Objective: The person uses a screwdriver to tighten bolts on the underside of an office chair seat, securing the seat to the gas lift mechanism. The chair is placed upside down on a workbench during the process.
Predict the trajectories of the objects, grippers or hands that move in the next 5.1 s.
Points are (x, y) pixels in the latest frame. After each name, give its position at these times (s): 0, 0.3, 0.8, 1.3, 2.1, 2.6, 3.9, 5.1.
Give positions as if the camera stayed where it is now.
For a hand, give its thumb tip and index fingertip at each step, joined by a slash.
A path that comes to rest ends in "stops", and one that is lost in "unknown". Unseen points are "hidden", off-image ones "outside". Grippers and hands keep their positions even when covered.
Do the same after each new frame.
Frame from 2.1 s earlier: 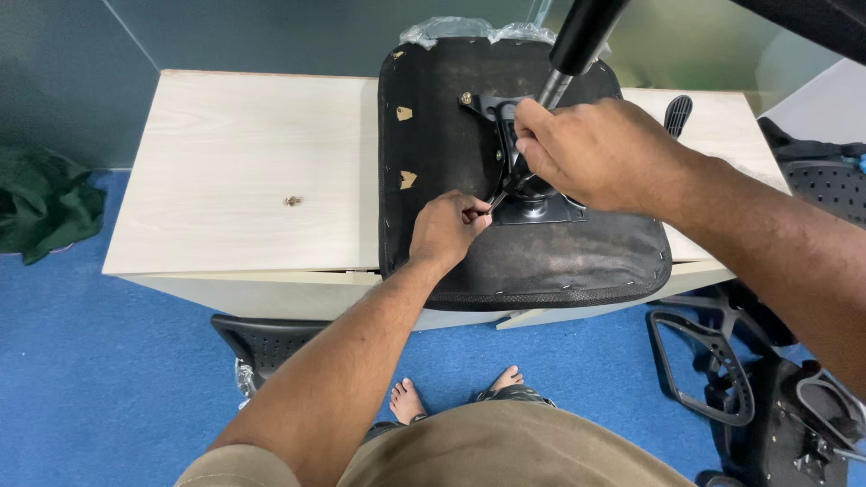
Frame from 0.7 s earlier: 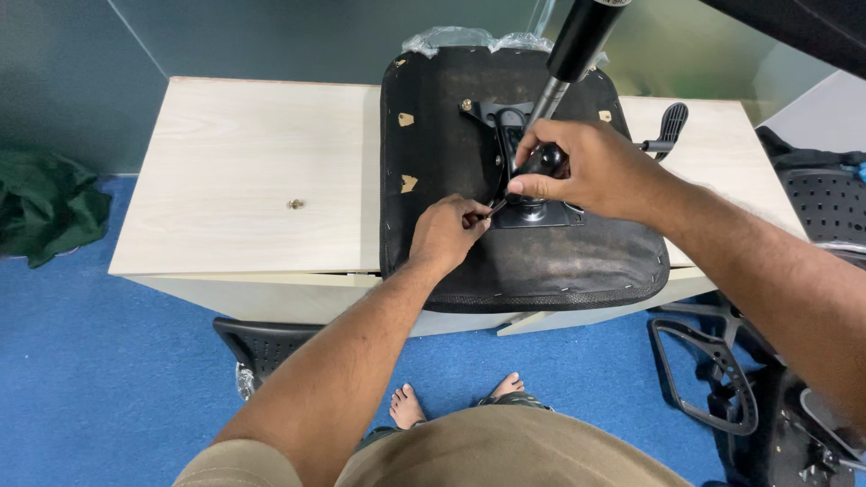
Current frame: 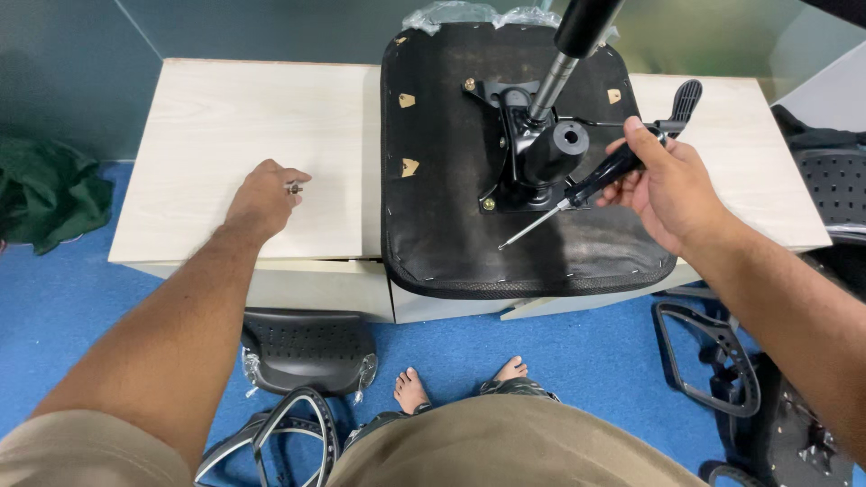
black-handled screwdriver: (590, 187) (605, 188) (667, 186) (671, 194) (681, 193) (700, 192) (590, 189) (600, 192)
left hand: (296, 196)/(306, 183) (293, 200)/(286, 195) (310, 163)/(307, 165) (449, 192)/(448, 192) (456, 192)/(456, 196) (453, 189)/(450, 194) (487, 190)/(471, 195) (533, 200)/(518, 209)
right hand: (637, 121)/(615, 154) (664, 120)/(647, 164) (735, 122)/(698, 159) (727, 154)/(713, 175) (729, 165)/(715, 174) (747, 133)/(731, 160) (582, 208)/(583, 208) (591, 207)/(591, 192)

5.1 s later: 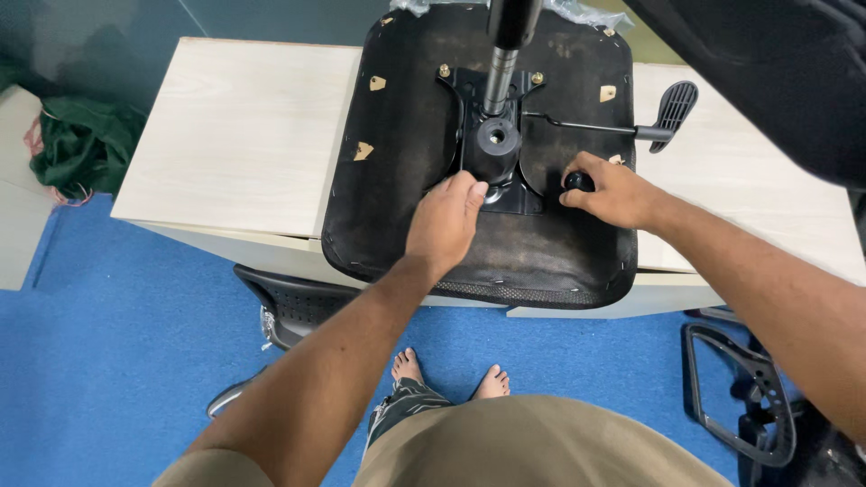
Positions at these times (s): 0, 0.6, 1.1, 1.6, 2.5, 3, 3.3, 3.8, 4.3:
black-handled screwdriver: (578, 183) (620, 224) (627, 250) (591, 237) (586, 235) (592, 231) (602, 235) stops
brass bolt with washer: hidden (561, 215) (591, 185) (576, 174) (565, 177) (557, 178) (543, 193) stops
left hand: (482, 185)/(472, 194) (564, 204)/(564, 203) (543, 223)/(547, 182) (527, 263)/(550, 183) (494, 302)/(548, 184) (534, 225)/(542, 174) (534, 200)/(542, 182) (524, 276)/(536, 179) (522, 272)/(529, 179)
right hand: (564, 198)/(570, 181) (566, 218)/(563, 206) (598, 181)/(598, 190) (579, 174)/(580, 177) (573, 177)/(572, 185) (564, 180)/(556, 182) (552, 194)/(547, 194) (550, 192)/(548, 191) (558, 189)/(549, 184)

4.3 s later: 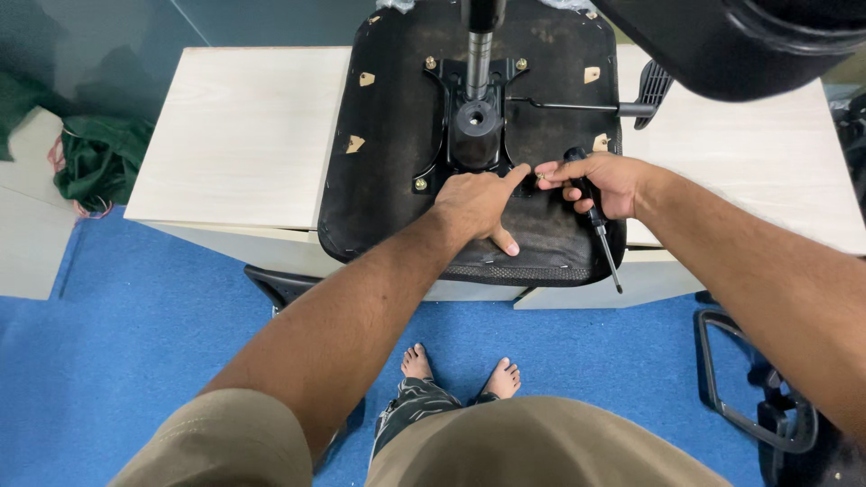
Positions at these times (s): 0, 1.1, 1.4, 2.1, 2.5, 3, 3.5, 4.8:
black-handled screwdriver: (595, 214) (595, 213) (592, 214) (595, 215) (596, 215) (605, 165) (576, 119) (572, 122)
left hand: (514, 259)/(520, 167) (524, 187)/(522, 184) (528, 181)/(519, 185) (527, 186)/(522, 187) stops
right hand: (549, 176)/(542, 172) (535, 189)/(534, 185) (536, 182)/(532, 180) (536, 184)/(535, 187) (535, 184)/(536, 187) (573, 101)/(577, 119) (595, 50)/(591, 78) (591, 59)/(600, 66)

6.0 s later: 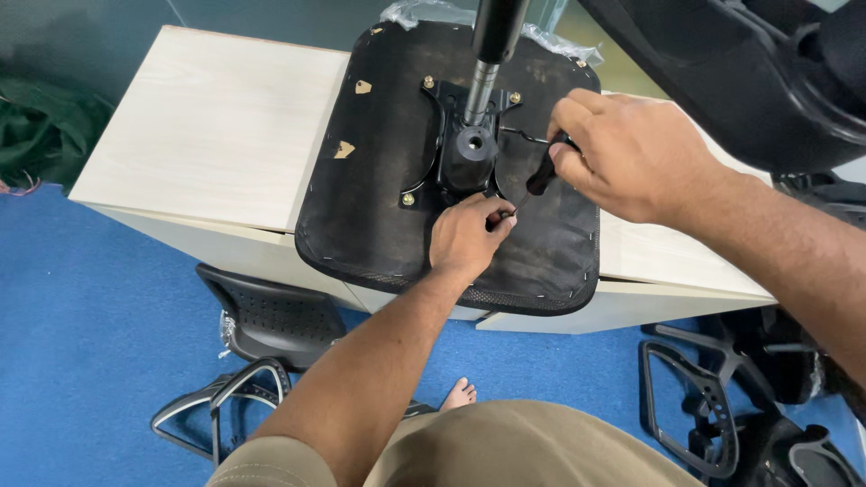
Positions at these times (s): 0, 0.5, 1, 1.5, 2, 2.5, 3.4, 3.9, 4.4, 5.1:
black-handled screwdriver: (544, 174) (543, 179) (562, 179) (564, 173) (562, 179) (569, 180) (565, 177) (563, 192) (554, 188) (563, 186)
right hand: (554, 151)/(565, 139) (561, 173)/(575, 148) (584, 157)/(587, 143) (583, 154)/(591, 142) (583, 166)/(589, 149) (589, 169)/(593, 155) (573, 150)/(594, 151) (578, 194)/(584, 182) (572, 203)/(582, 175) (581, 191)/(572, 175)

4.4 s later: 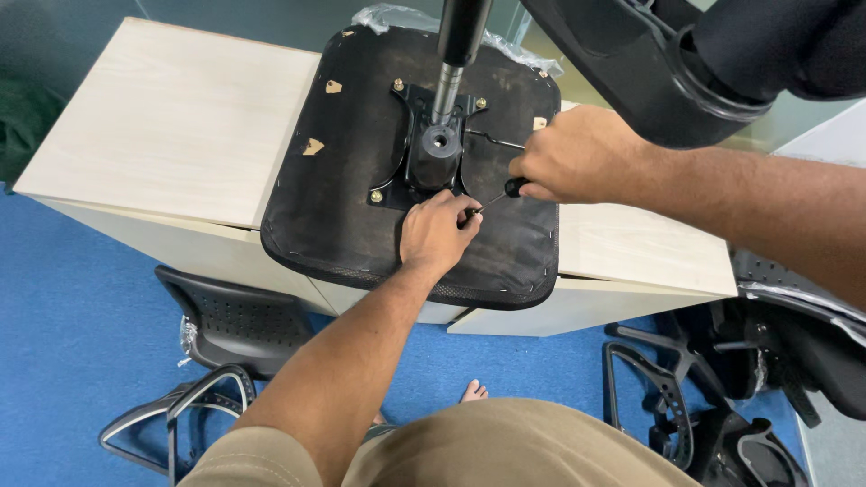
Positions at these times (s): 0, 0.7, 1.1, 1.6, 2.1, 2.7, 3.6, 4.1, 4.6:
black star-shaped chair base: (636, 65) (636, 65) (636, 65) (636, 65) (636, 65) (636, 65) outside (718, 6) (718, 6)
left hand: (479, 219)/(476, 210) (478, 220)/(475, 212) (480, 221)/(477, 214) (479, 221)/(476, 213) (480, 221)/(477, 213) (480, 57)/(536, 73) (696, 0)/(658, 12) (492, 165)/(481, 157) (484, 217)/(478, 207)
right hand: (533, 201)/(542, 175) (541, 190)/(533, 175) (543, 181)/(545, 166) (531, 174)/(542, 171) (536, 192)/(532, 175) (536, 174)/(555, 162) (537, 178)/(541, 150) (535, 186)/(545, 158) (535, 176)/(551, 157)

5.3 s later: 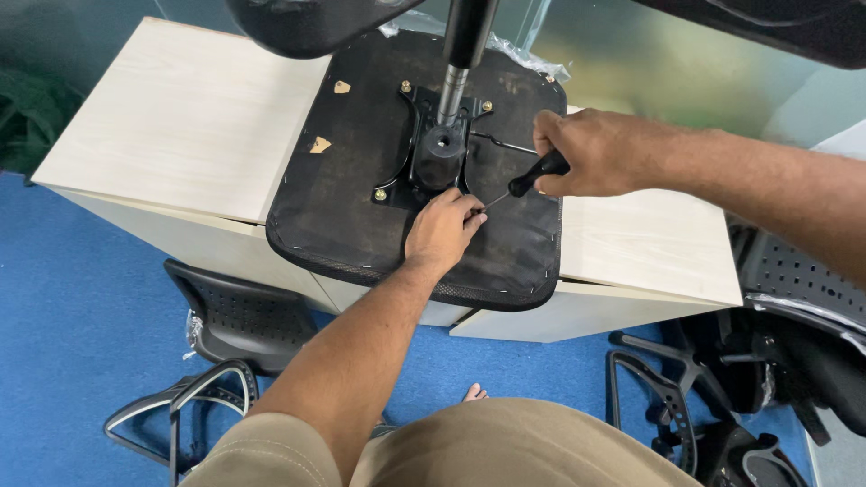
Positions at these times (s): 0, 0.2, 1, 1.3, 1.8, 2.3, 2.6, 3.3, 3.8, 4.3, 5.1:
left hand: (485, 220)/(480, 213) (485, 219)/(480, 213) (483, 222)/(481, 215) (482, 221)/(478, 215) (540, 194)/(519, 171) (428, 221)/(408, 212) (432, 222)/(404, 213) (430, 212)/(388, 167) stops
right hand: (538, 185)/(555, 159) (538, 188)/(548, 154) (536, 171)/(566, 183) (542, 183)/(549, 166) (536, 147)/(552, 154) (548, 197)/(543, 167) (537, 180)/(559, 163) (543, 182)/(556, 161) (528, 171)/(547, 160) (530, 174)/(554, 161) (543, 167)/(563, 160)

